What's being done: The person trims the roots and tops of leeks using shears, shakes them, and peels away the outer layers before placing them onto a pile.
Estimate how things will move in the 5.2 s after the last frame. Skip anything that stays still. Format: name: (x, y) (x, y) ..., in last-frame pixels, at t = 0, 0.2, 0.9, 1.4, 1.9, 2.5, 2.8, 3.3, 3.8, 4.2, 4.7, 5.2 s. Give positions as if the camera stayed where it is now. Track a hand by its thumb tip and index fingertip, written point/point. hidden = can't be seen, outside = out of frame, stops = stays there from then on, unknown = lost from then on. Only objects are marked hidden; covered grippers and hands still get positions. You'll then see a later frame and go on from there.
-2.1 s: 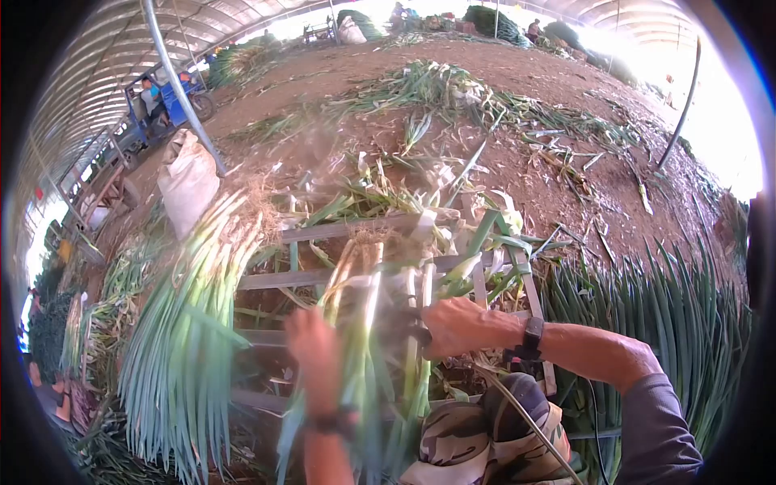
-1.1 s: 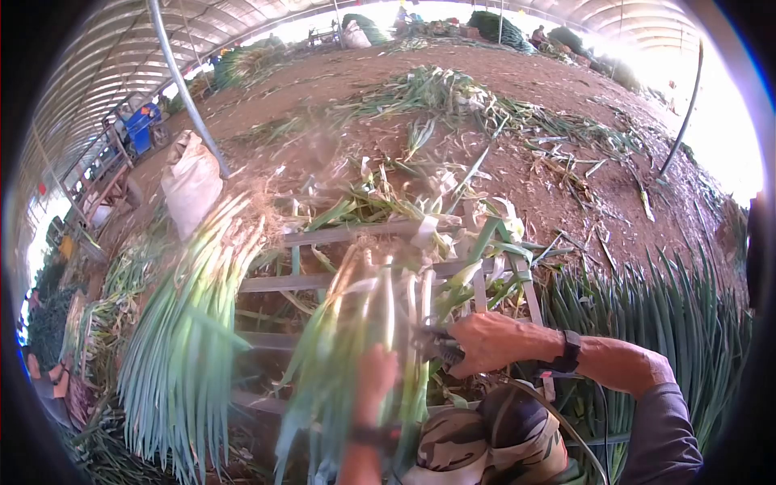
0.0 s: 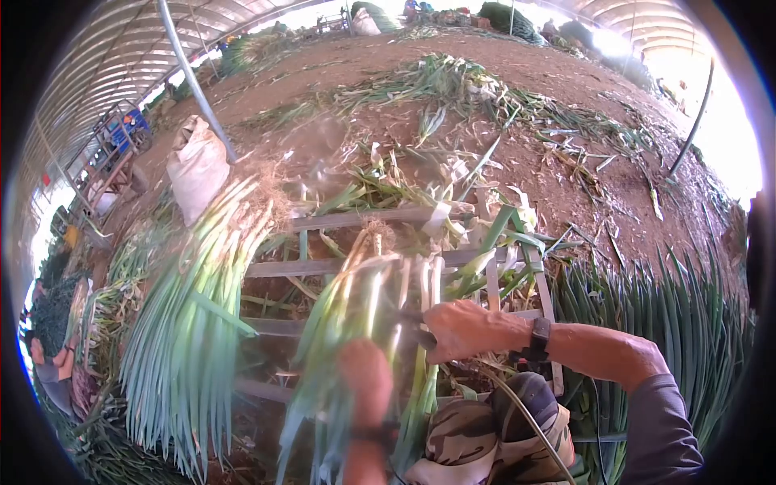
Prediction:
dark hand tool with hose: (418, 327) (412, 312) (414, 317) (446, 357) (448, 368) (410, 363) (407, 329) (403, 305) (405, 358) (385, 361) (416, 359) (410, 337)
small bunch of white-stemmed leeks: (376, 342) (374, 338) (374, 336) (376, 338) (373, 348) (370, 351) (375, 346) (372, 342) (369, 352) (369, 361) (377, 355) (378, 356)
left hand: (374, 353)/(364, 344) (375, 345)/(365, 337) (379, 353)/(367, 342) (378, 355)/(365, 340) (384, 357)/(374, 345) (359, 363)/(350, 352) (359, 349)/(350, 342) (362, 353)/(354, 345) (346, 360)/(337, 351) (340, 356)/(326, 346) (353, 360)/(349, 346) (363, 357)/(349, 351)
right hand: (437, 356)/(440, 341) (428, 337)/(442, 324) (431, 342)/(443, 330) (462, 386)/(469, 359) (462, 404)/(475, 366) (432, 394)/(443, 369) (425, 354)/(428, 336) (419, 335)/(424, 320) (423, 385)/(399, 354) (410, 390)/(393, 368) (434, 385)/(414, 366) (426, 366)/(427, 348)

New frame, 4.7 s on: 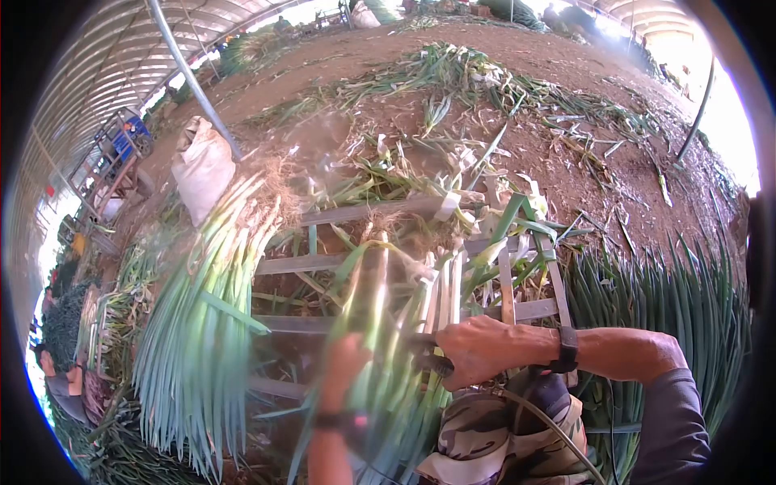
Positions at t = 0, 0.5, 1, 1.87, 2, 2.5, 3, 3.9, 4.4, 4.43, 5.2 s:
dark hand tool with hose: (430, 353) (424, 330) (410, 301) (434, 339) (426, 346) (397, 348) (391, 318) (407, 343) (462, 336) (467, 333) (483, 384)
small bunch of white-stemmed leeks: (390, 349) (392, 350) (393, 345) (394, 352) (387, 357) (384, 366) (387, 365) (388, 373) (396, 368) stops
left hand: (366, 355)/(362, 341) (377, 352)/(363, 346) (377, 350)/(366, 342) (380, 365)/(369, 360) (369, 363)/(357, 353) (349, 358)/(338, 341) (351, 381)/(340, 364) (356, 374)/(343, 370) (376, 367)/(363, 360) (379, 368)/(366, 360) (378, 363)/(372, 351)
right hand: (449, 380)/(429, 360) (441, 359)/(441, 341) (425, 324)/(433, 314) (452, 369)/(457, 343) (442, 375)/(449, 346) (419, 370)/(424, 361) (410, 343)/(417, 336) (428, 373)/(432, 359) (478, 369)/(484, 343) (483, 366)/(490, 339) (506, 411)/(507, 378)

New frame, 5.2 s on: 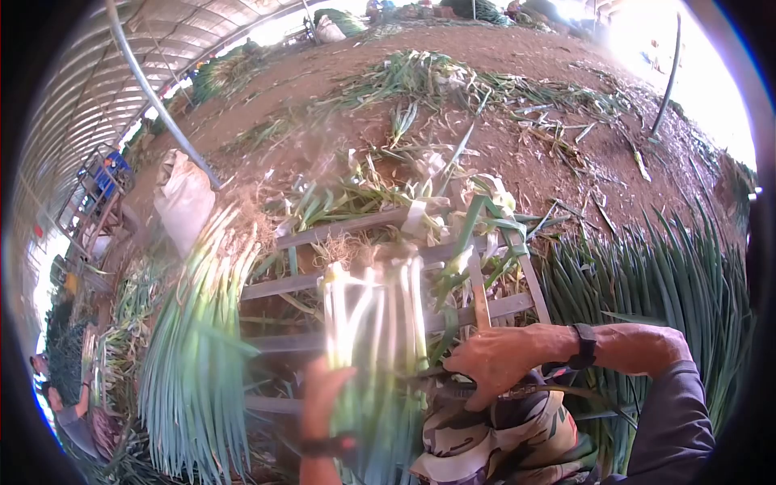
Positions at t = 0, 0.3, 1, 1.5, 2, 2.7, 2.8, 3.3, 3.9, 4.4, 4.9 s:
dark hand tool with hose: (446, 383) (474, 323) (495, 313) (497, 315) (496, 314) (491, 304) (492, 305) (498, 310) stops
small bunch of white-stemmed leeks: (373, 376) (383, 370) (383, 364) (388, 365) (397, 368) (368, 379) (357, 387) (380, 454) outside (385, 478) (356, 483)
left hand: (354, 371)/(349, 361) (369, 366)/(358, 360) (367, 360)/(359, 353) (397, 359)/(372, 355) (426, 358)/(380, 341) (388, 376)/(377, 362) (374, 391)/(365, 368) (405, 470)/(390, 440) outside/(373, 480) outside/(393, 469) outside/(363, 466)
right hand: (474, 408)/(474, 376) (488, 352)/(494, 323) (504, 341)/(511, 305) (505, 342)/(512, 303) (505, 342)/(512, 302) (502, 341)/(510, 286) (488, 342)/(494, 272) (370, 289)/(363, 258) (463, 263)/(431, 250) (402, 330)/(409, 322) (406, 387)/(374, 369)

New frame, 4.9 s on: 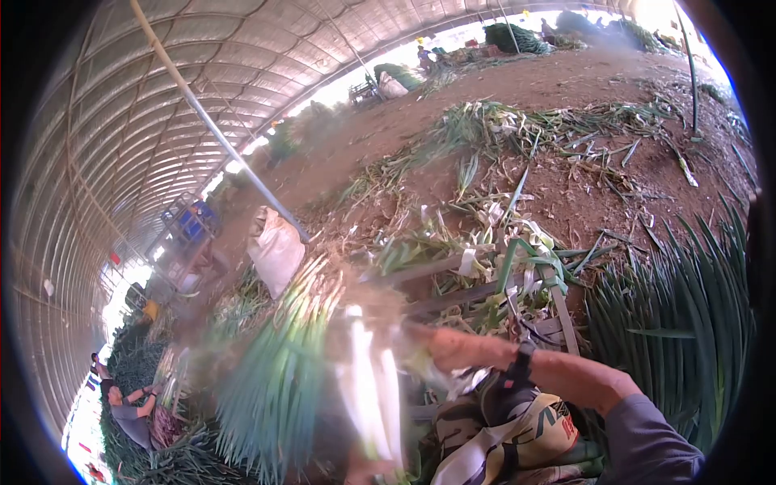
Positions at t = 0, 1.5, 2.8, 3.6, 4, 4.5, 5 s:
small bunch of white-stemmed leeks: (382, 446) (403, 435) (432, 450) (368, 438) (287, 416) (246, 431) (241, 460)
left hand: (391, 464)/(392, 436) (425, 437)/(398, 432) (439, 456)/(414, 442) (389, 446)/(366, 440) (302, 413)/(278, 399) (240, 414)/(218, 407) (238, 463)/(221, 432)
right hand: (421, 366)/(402, 354) (409, 355)/(401, 354) (429, 244)/(421, 231) (460, 306)/(447, 285) (342, 443)/(315, 408) (458, 396)/(451, 394) (392, 424)/(356, 404)

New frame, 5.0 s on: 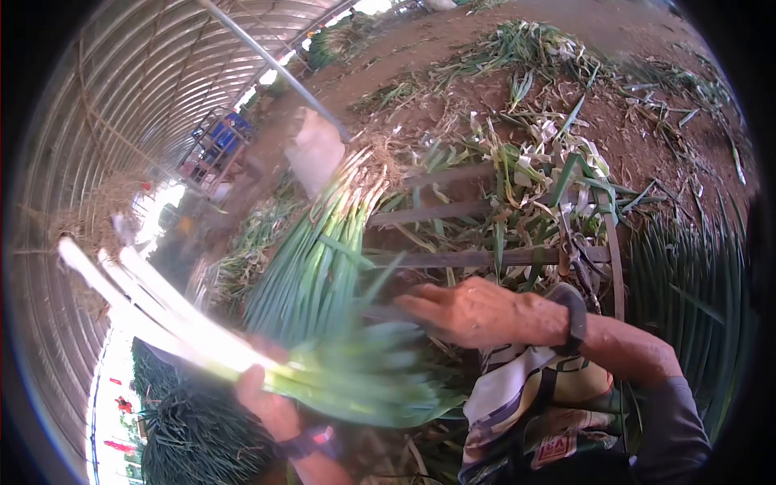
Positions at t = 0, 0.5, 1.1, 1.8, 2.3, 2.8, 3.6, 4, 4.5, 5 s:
small bunch of white-stemmed leeks: (261, 366) (250, 401) (227, 390) (461, 308) (576, 293) (728, 273) hidden hidden hidden hidden
left hand: (257, 370)/(241, 333) (224, 417)/(201, 363) (215, 378)/(188, 352) (509, 305)/(512, 288) (450, 299)/(448, 264) (489, 220)/(483, 200) (561, 254)/(564, 233) (509, 259)/(512, 241) (443, 358)/(443, 355) (377, 343)/(368, 340)
right hand: (442, 326)/(404, 297) (462, 304)/(453, 300) (437, 314)/(426, 289) (552, 318)/(539, 281) (628, 293)/(619, 272) unknown

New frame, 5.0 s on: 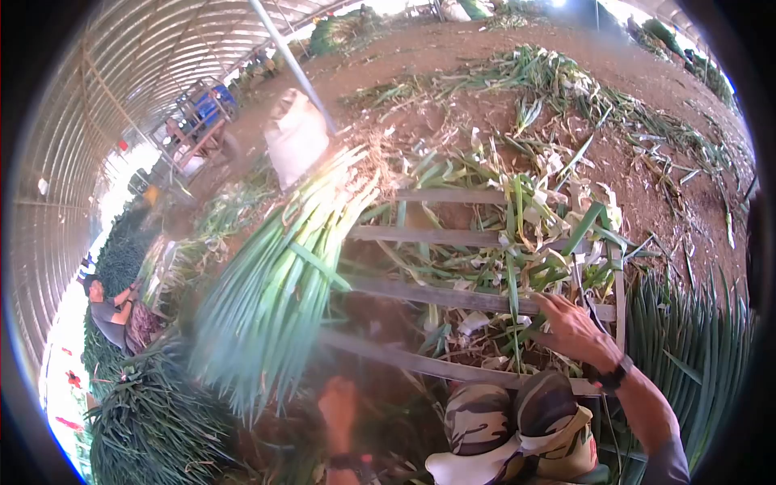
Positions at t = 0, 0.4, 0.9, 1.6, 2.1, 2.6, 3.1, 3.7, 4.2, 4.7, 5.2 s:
large bundle of unpeeled leeks: (281, 257) (281, 257) (281, 257) (318, 242) (323, 243) (346, 238) (360, 260) (376, 260) (381, 269) (376, 269) (390, 266)
left hand: (352, 385)/(340, 379) (378, 323)/(372, 316) (386, 325)/(382, 319) (288, 193)/(286, 207) (306, 212)/(305, 218) (317, 205)/(315, 207) (312, 210)/(302, 219) (334, 215)/(331, 232) (330, 223)/(323, 220) (334, 228)/(333, 236) (324, 223)/(319, 225)
right hand: (536, 334)/(540, 295) (446, 256)/(440, 229) (430, 247)/(433, 230) (430, 245)/(431, 228) (432, 242)/(431, 229) (459, 261)/(456, 261) (456, 254)/(452, 254) (451, 249)/(448, 248) stops

